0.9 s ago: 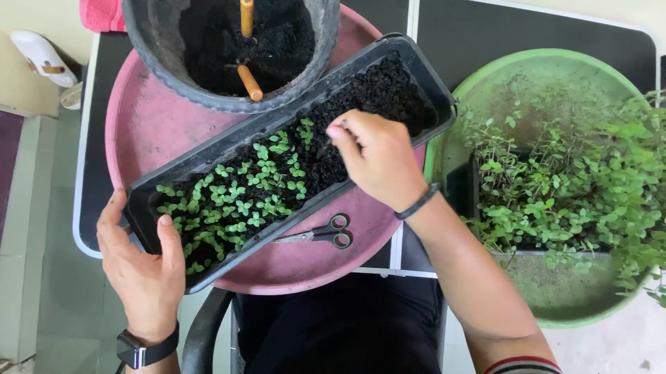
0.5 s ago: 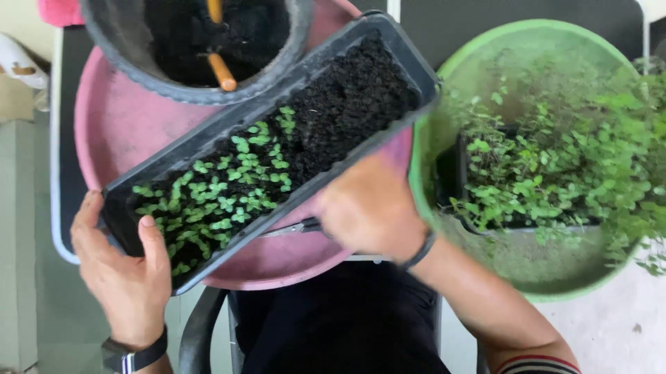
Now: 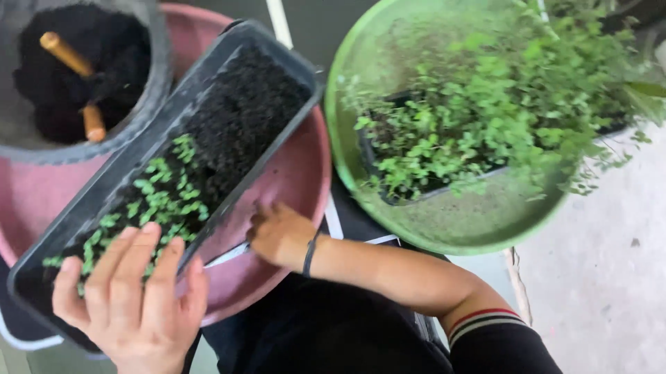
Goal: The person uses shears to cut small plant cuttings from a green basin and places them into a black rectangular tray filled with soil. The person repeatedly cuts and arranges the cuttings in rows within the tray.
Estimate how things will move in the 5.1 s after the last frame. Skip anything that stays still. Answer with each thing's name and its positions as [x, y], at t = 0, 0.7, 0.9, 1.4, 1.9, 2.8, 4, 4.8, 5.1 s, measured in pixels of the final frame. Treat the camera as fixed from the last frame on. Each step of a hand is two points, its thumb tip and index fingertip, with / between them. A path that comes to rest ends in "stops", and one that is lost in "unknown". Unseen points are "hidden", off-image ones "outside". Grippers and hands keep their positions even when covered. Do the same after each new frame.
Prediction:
black-handled scissors: [243, 247] [514, 154] [484, 173] [435, 171] [436, 184] [458, 170] [480, 167] [484, 167] [487, 169]
left hand: [194, 259]/[174, 244] [350, 142]/[366, 132] [361, 144]/[364, 137] [346, 154]/[361, 152] [350, 165]/[351, 154] [380, 154]/[382, 144] [393, 168]/[407, 169] [373, 153]/[384, 147] [388, 148]/[385, 158]
right hand: [255, 239]/[257, 238] [535, 196]/[562, 155] [518, 210]/[529, 169] [499, 185]/[470, 158] [493, 200]/[471, 169] [505, 199]/[495, 161] [526, 199]/[520, 160] [530, 200]/[524, 158] [534, 202]/[525, 160]

